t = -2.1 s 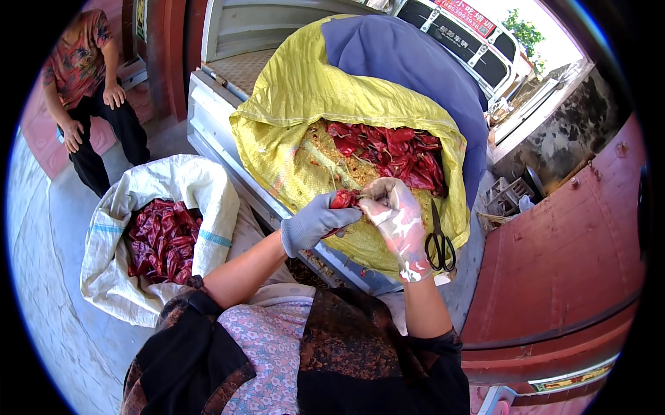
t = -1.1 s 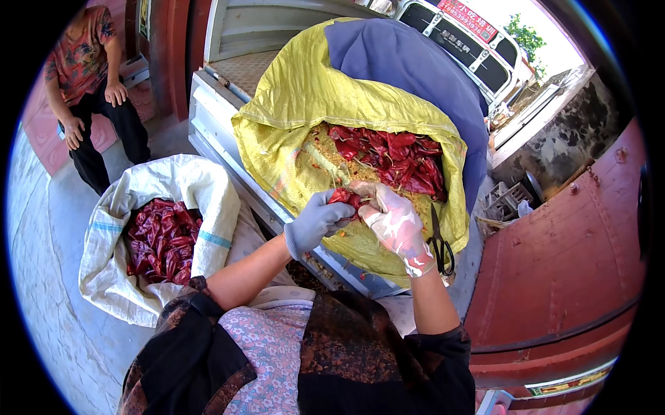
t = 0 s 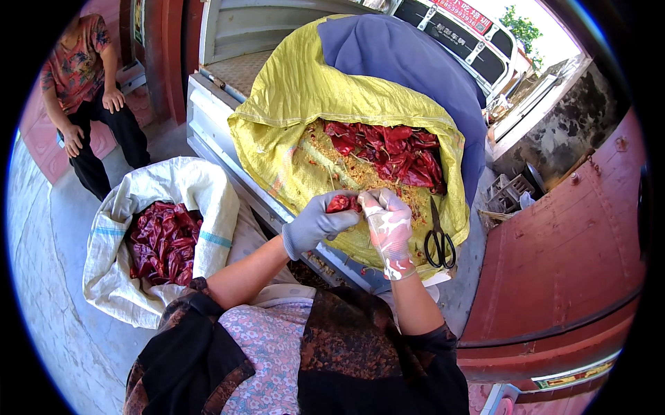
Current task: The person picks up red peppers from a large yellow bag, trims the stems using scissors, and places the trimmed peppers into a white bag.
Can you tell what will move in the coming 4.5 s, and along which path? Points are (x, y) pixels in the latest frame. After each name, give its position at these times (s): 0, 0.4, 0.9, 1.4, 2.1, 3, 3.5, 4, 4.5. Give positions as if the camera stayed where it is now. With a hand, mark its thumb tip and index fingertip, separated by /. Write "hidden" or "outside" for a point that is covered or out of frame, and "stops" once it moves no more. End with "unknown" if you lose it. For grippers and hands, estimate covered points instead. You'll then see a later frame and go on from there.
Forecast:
bunch of dried red peppers: (342, 204) (340, 202) (336, 203) (332, 200) (333, 206) (332, 208) (330, 203) (158, 195) hidden
left hand: (359, 212)/(362, 212) (353, 213)/(355, 213) (351, 210)/(353, 209) (350, 207)/(350, 209) (340, 199)/(335, 219) (349, 213)/(346, 224) (348, 200)/(351, 208) (168, 196)/(170, 201) (162, 262)/(148, 242)
right hand: (362, 195)/(363, 201) (364, 193)/(365, 195) (364, 191)/(365, 197) (363, 189)/(364, 194) (359, 198)/(352, 185) (351, 197)/(349, 193) (373, 181)/(358, 182) (368, 179)/(368, 170) (373, 160)/(376, 161)

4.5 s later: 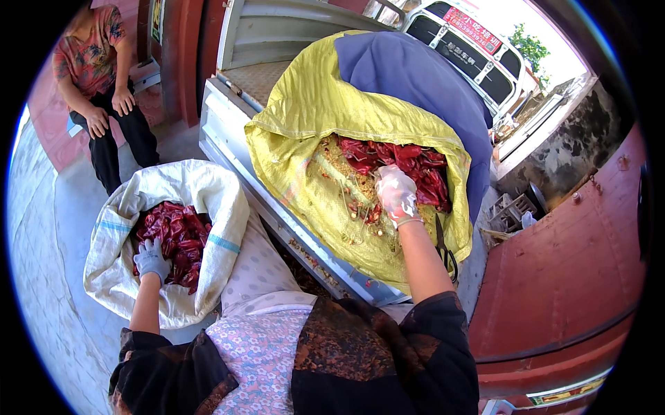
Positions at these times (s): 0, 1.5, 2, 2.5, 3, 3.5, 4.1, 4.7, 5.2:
bunch of dried red peppers: hidden (372, 216) (365, 233) (366, 234) (369, 237) (351, 230) (343, 221) (354, 225) (353, 221)
left hand: (167, 262)/(154, 241) (363, 226)/(369, 205) (368, 233)/(378, 230) (370, 245)/(368, 233) (370, 247)/(366, 245) (361, 242)/(361, 241) (356, 227)/(361, 229) (372, 227)/(382, 227) (369, 235)/(372, 231)
right hand: (382, 176)/(385, 177) (385, 225)/(382, 232) (370, 228)/(371, 215) (371, 228)/(374, 222) (388, 222)/(378, 225) (383, 246)/(381, 242) (404, 221)/(410, 205) (380, 240)/(373, 220) (369, 227)/(372, 209)

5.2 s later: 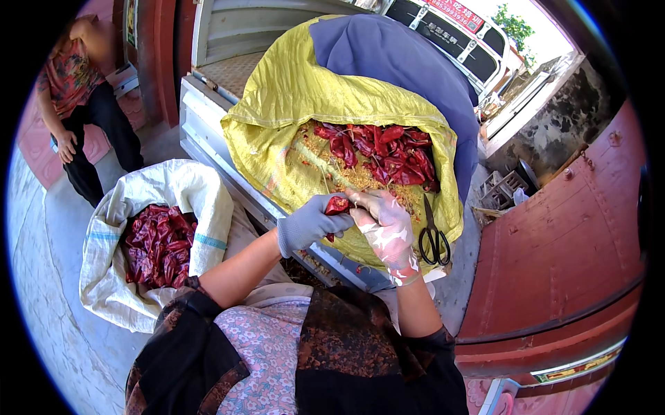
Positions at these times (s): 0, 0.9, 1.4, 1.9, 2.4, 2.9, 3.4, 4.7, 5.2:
bunch of dried red peppers: (337, 207) (341, 211) (321, 200) (308, 199) (320, 198) (331, 204) (327, 203) (311, 201) (289, 195)
left hand: (354, 221)/(358, 216) (353, 223)/(354, 211) (333, 206)/(333, 213) (326, 215)/(324, 207) (331, 208)/(331, 197) (343, 217)/(346, 198) (343, 222)/(345, 205) (326, 211)/(329, 214) (306, 206)/(302, 210)
right hand: (354, 212)/(355, 193) (365, 195)/(362, 201) (369, 204)/(364, 198) (356, 171)/(365, 170) (375, 196)/(370, 205) (372, 204)/(361, 214) (349, 210)/(349, 191) (352, 217)/(348, 211) (343, 157)/(350, 162)

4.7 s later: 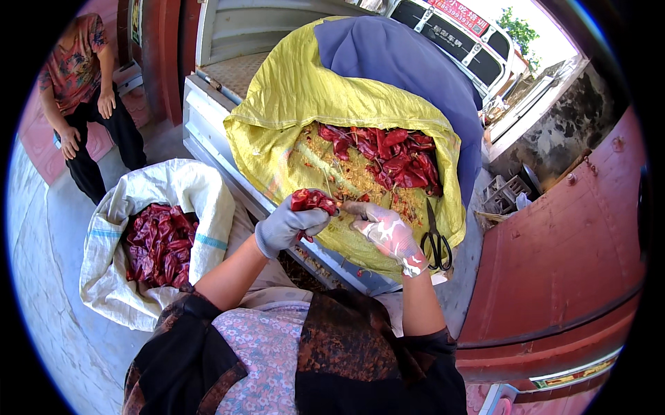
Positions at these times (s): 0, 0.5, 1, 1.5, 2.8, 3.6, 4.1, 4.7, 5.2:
bunch of dried red peppers: (312, 203) (290, 197) (298, 187) (321, 189) (336, 212) (329, 216) (213, 196) hidden hidden
left hand: (327, 214)/(330, 217) (306, 209)/(303, 212) (315, 188)/(322, 182) (335, 190)/(339, 185) (349, 223)/(344, 215) (332, 229)/(329, 233) (211, 196)/(216, 197) (171, 255)/(160, 231) (189, 220)/(183, 206)
right hand: (353, 220)/(349, 214) (345, 159)/(352, 164) (362, 186)/(364, 188) (366, 219)/(373, 206) (361, 213)/(357, 211) (373, 204)/(370, 202) (364, 213)/(357, 202) (381, 178)/(386, 171) (385, 185)/(390, 171)

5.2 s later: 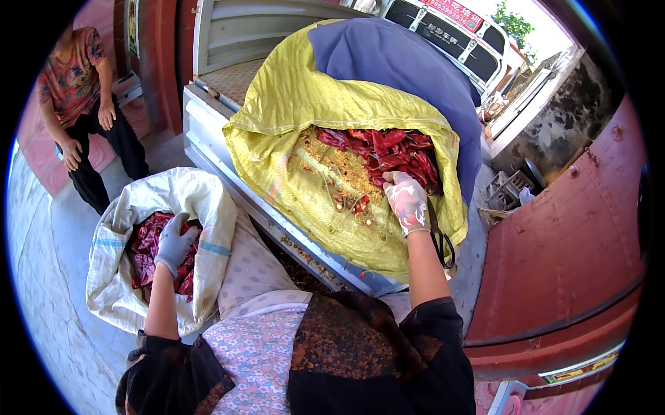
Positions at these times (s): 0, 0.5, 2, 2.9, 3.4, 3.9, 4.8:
small dried red pepper: hidden (377, 185) (350, 210) (356, 215) (357, 214) (351, 223) (343, 215)
left hand: (192, 230)/(185, 216) (317, 224)/(324, 200) (351, 216)/(362, 213) (358, 222)/(357, 235) (359, 223)/(353, 233) (357, 216)/(360, 231) (344, 223)/(345, 239)
right hand: (383, 186)/(388, 172) (381, 192)/(384, 178) (355, 210)/(358, 203) (366, 204)/(364, 199) (370, 201)/(356, 196) (361, 206)/(359, 198) (351, 197)/(336, 201)

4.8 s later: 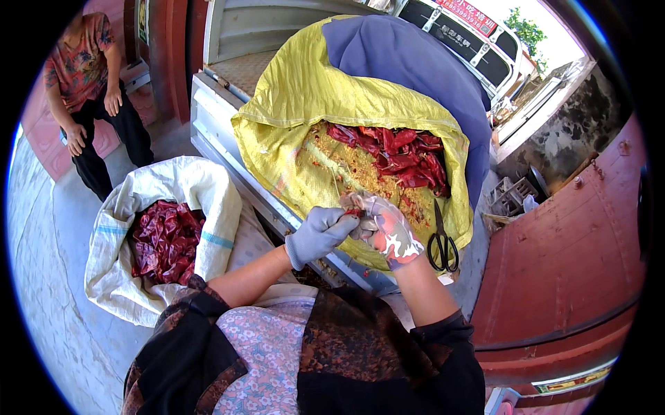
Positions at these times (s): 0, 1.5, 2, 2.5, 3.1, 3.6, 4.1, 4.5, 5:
small dried red pepper: (353, 213) (316, 199) hidden hidden hidden hidden hidden hidden hidden
large dried red pepper: hidden hidden hidden hidden (379, 177) (356, 215) (363, 224) (349, 242) (354, 218)
left hand: (353, 221)/(353, 237) (318, 200)/(322, 217) (153, 211)/(158, 217) (153, 223)/(158, 234) (285, 182)/(277, 154) (358, 221)/(359, 222) (362, 228)/(360, 221) (370, 246)/(374, 243) (360, 233)/(367, 222)
right hand: (362, 196)/(346, 198) (356, 213)/(351, 207) (367, 211)/(368, 204) (399, 167)/(400, 153) (391, 172)/(393, 165) (367, 224)/(374, 212) (370, 219)/(372, 210) (369, 227)/(369, 221) (372, 209)/(362, 207)

